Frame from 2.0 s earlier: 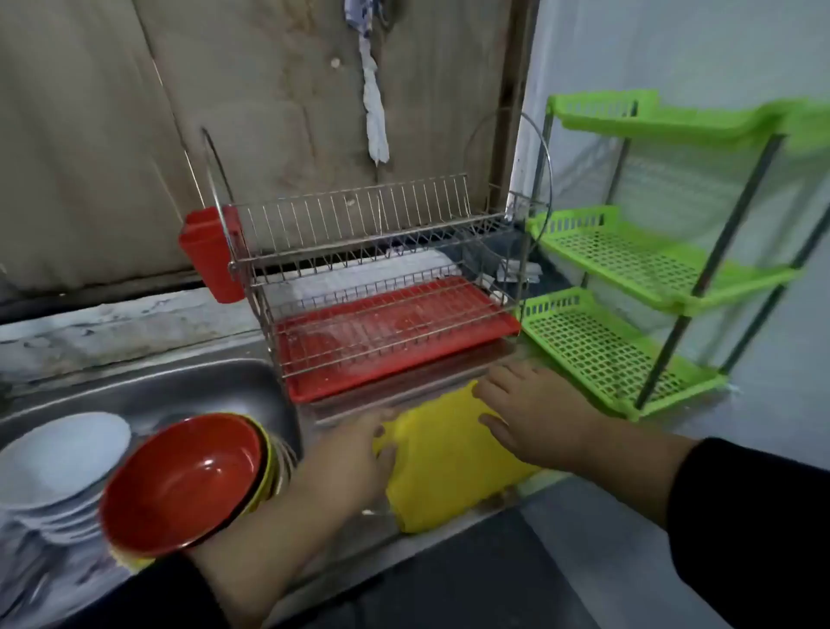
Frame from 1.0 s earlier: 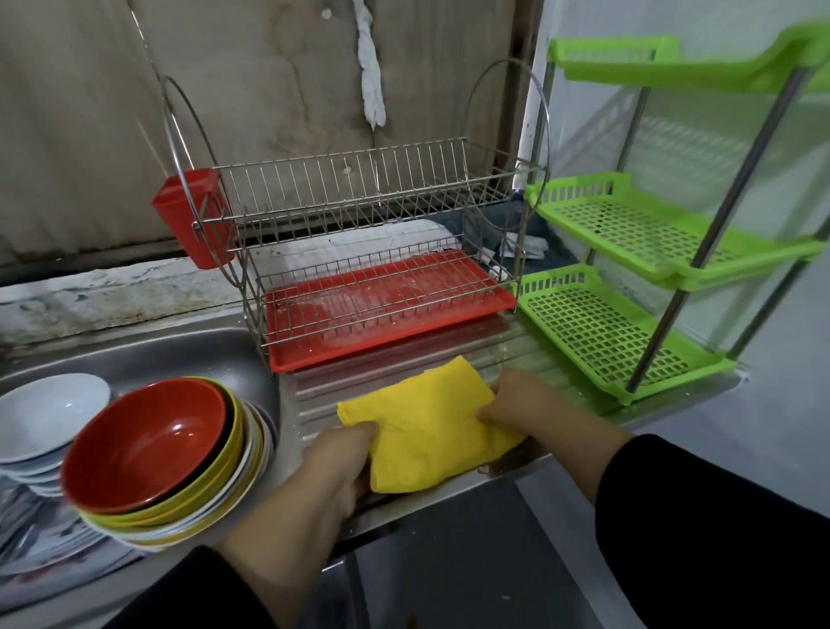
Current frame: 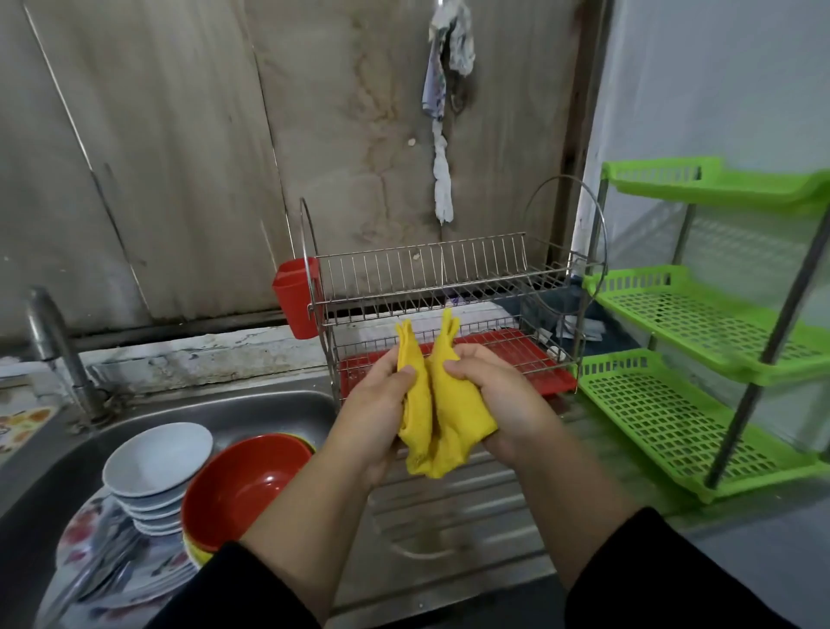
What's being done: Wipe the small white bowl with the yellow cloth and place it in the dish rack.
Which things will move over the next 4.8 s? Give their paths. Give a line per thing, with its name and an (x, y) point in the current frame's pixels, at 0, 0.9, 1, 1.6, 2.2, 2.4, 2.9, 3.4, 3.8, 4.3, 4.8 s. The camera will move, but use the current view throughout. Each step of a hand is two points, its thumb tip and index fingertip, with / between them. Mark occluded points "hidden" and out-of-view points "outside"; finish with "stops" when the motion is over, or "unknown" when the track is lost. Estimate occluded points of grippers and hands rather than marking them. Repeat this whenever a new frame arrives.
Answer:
yellow cloth: (438, 402) (267, 395) (231, 395) (187, 409) (202, 393) (171, 364) (214, 365) (215, 374) (181, 396) (169, 340) (185, 341)
small white bowl with blue stripes: (158, 459) (158, 459) (158, 459) (178, 458) (187, 426) (190, 390) (226, 355) (208, 357) (202, 358) (184, 352) (183, 326)
left hand: (412, 362)/(426, 340) (250, 380)/(263, 354) (203, 384)/(217, 363) (123, 441)/(123, 432) (119, 440)/(140, 423) (140, 414)/(152, 400) (199, 370)/(200, 322) (201, 331)/(201, 318) (181, 316)/(197, 322) (148, 297)/(187, 319) (146, 288)/(174, 290)
right hand: (438, 363)/(439, 361) (297, 372)/(287, 383) (247, 373)/(237, 378) (188, 399)/(192, 387) (210, 376)/(215, 362) (171, 348)/(189, 332) (226, 363)/(214, 342) (216, 362)/(211, 352) (171, 392)/(174, 383) (172, 345)/(152, 336) (238, 371)/(169, 335)

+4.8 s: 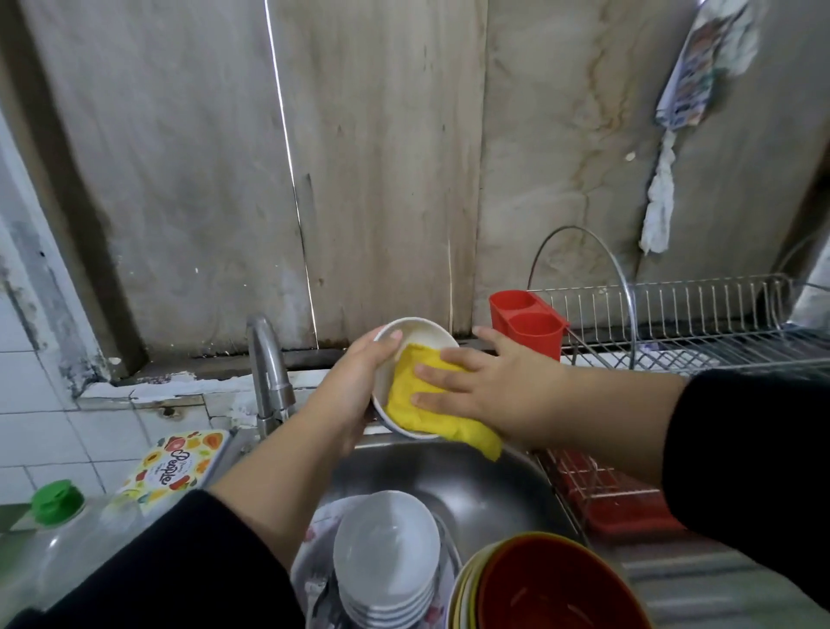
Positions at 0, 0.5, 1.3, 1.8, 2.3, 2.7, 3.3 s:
yellow cloth: (428, 396) (445, 389) (435, 379) (443, 371) (441, 382) (427, 369) (470, 428)
small white bowl with blue stripes: (415, 374) (430, 376) (429, 353) (436, 340) (427, 367) (415, 345) (419, 392)
left hand: (399, 331)/(414, 331) (418, 346)/(433, 355) (415, 322)/(424, 336) (427, 314)/(429, 312) (409, 330)/(421, 341) (394, 327)/(404, 336) (365, 356)/(413, 364)
right hand: (491, 441)/(411, 388) (467, 406)/(452, 393) (447, 421)/(410, 395) (462, 431)/(411, 390) (467, 422)/(445, 414) (460, 421)/(411, 396) (481, 354)/(419, 378)

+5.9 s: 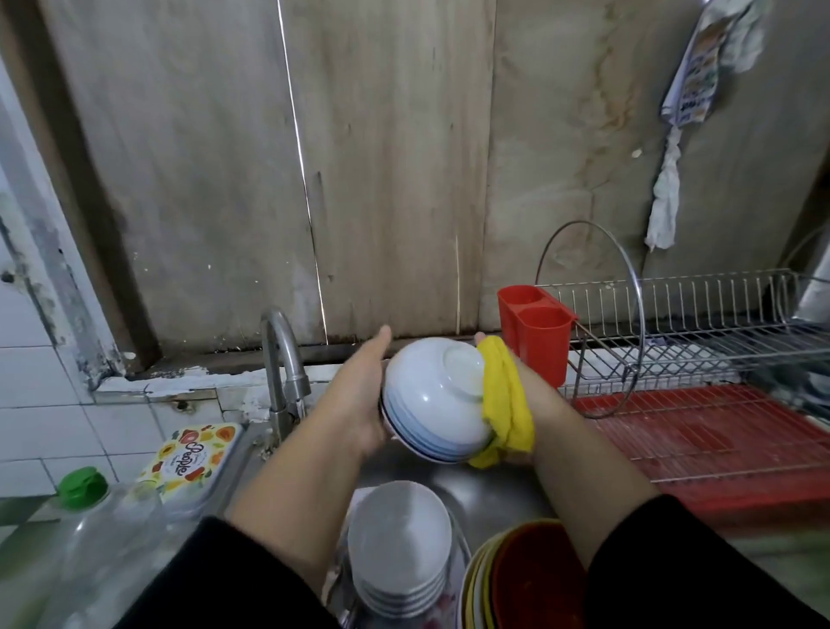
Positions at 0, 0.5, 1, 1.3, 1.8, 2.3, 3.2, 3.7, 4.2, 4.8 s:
yellow cloth: hidden hidden (468, 410) (444, 420) (421, 450) (428, 440) (547, 503) (548, 447) (528, 435) (557, 444)
small white bowl with blue stripes: (437, 398) (444, 386) (440, 376) (419, 389) hidden hidden (637, 466) (666, 432) (596, 418) (586, 424)
left hand: (396, 326)/(440, 352) (393, 326)/(428, 344) (433, 381)/(494, 406) (363, 358)/(480, 396) (413, 406)/(447, 409) (388, 411)/(415, 404) (507, 481)/(490, 483) (541, 454)/(537, 422) (520, 429)/(555, 421) (557, 444)/(586, 441)

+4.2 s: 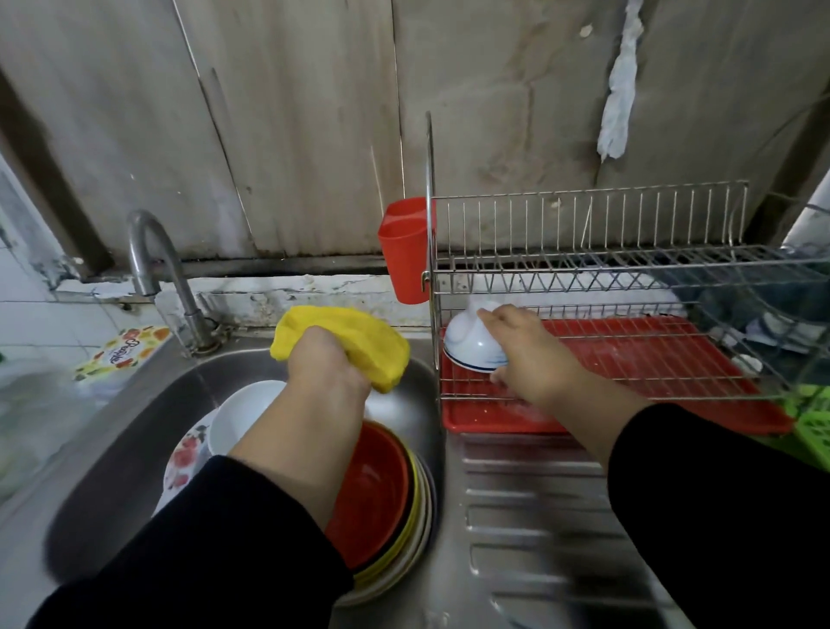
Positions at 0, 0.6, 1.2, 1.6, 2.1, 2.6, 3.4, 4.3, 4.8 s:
yellow cloth: (345, 341) (356, 349) (294, 360) (271, 349) (289, 371) (287, 370) (236, 372) (252, 325) (248, 328)
small white bowl with blue stripes: (244, 418) (244, 418) (244, 418) (244, 418) (262, 422) (252, 393) (257, 341) (203, 304) (206, 275)
left hand: (347, 337)/(369, 329) (366, 351)/(380, 348) (263, 342)/(296, 355) (244, 332)/(266, 334) (231, 428)/(227, 407) (212, 405)/(233, 369) (236, 302)/(273, 329) (215, 279)/(219, 267) (204, 259)/(212, 225)
right hand: (496, 372)/(481, 300) (493, 363)/(471, 308) (323, 321)/(326, 332) (280, 341)/(272, 338) (289, 360)/(310, 345) (292, 359)/(296, 345) (223, 373)/(233, 376) (305, 358)/(232, 337) (240, 389)/(215, 321)

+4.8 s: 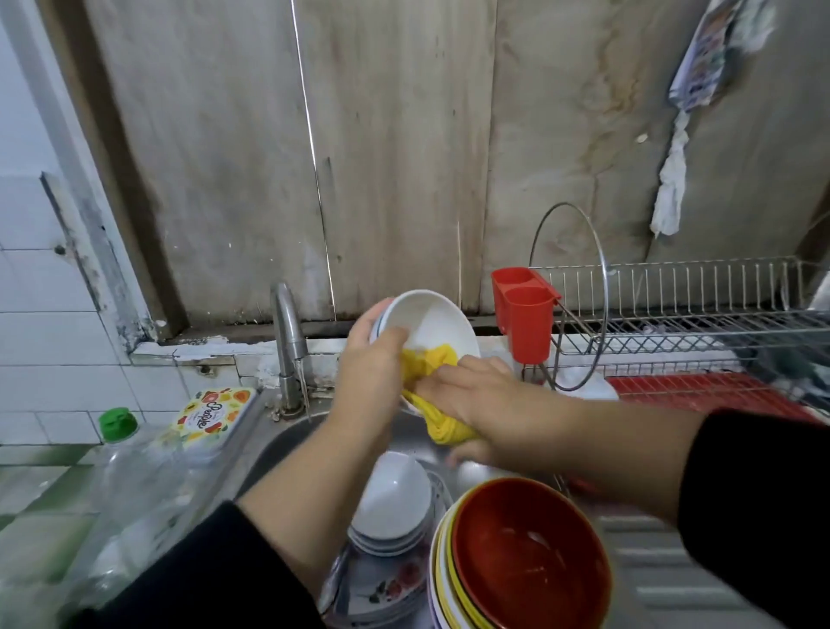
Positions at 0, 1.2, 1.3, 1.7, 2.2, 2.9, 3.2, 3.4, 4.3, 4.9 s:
yellow cloth: (434, 389) (455, 377) (458, 362) (448, 387) (457, 377) (494, 371) (453, 395) (455, 383) (460, 355) (490, 388)
small white bowl with blue stripes: (428, 341) (466, 315) (460, 336) (441, 363) (450, 320) (403, 385) (400, 409) (412, 401) (440, 406) (461, 351)
left hand: (400, 325)/(403, 295) (446, 308)/(444, 308) (438, 317)/(450, 336) (414, 324)/(435, 337) (428, 300)/(425, 310) (349, 334)/(368, 352) (352, 343)/(372, 369) (360, 339)/(380, 367) (394, 325)/(422, 356) (388, 296)/(424, 324)
right hand: (435, 448)/(398, 383) (455, 400)/(434, 395) (476, 389)/(444, 372) (486, 410)/(440, 395) (439, 385)/(441, 391) (472, 355)/(467, 352) (440, 398)/(448, 417) (441, 387)/(460, 411) (412, 310)/(416, 346) (489, 316)/(432, 325)

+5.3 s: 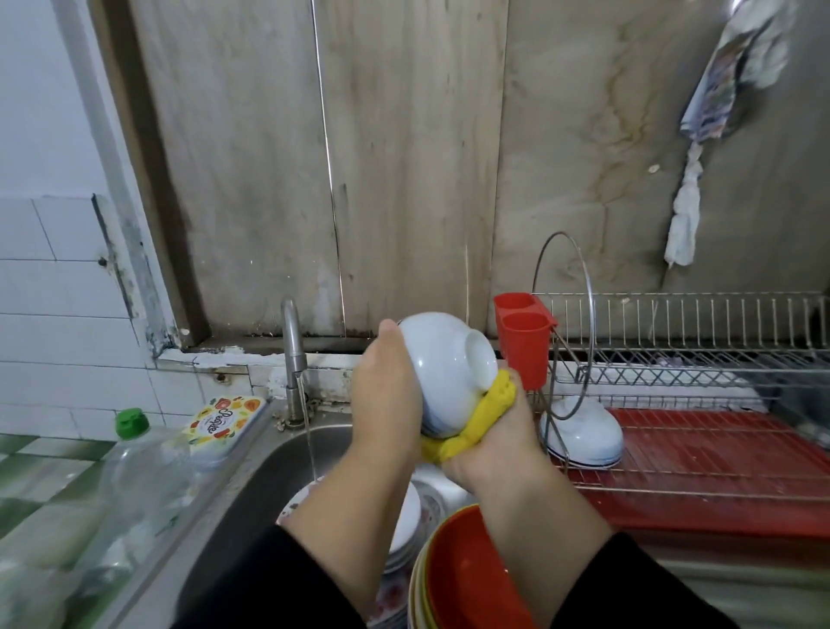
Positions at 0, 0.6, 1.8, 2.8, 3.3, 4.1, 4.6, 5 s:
yellow cloth: (482, 418) (511, 426) (460, 446) (647, 509) (657, 462) (616, 453) (623, 456) (656, 469)
small white bowl with blue stripes: (445, 372) (492, 388) (483, 365) (805, 502) (738, 441) (664, 424) (670, 432) (714, 431)
left hand: (389, 311)/(421, 338) (503, 440)/(487, 474) (406, 419)/(454, 418) (590, 476)/(623, 477) (629, 455)/(686, 450) (586, 433)/(593, 439) (595, 435)/(600, 441) (614, 449)/(633, 441)
right hand: (478, 348)/(431, 348) (507, 389)/(470, 387) (543, 377)/(495, 365) (795, 539)/(829, 463) (723, 482)/(734, 407) (667, 455)/(653, 396) (675, 459)/(660, 408) (680, 426)/(655, 440)

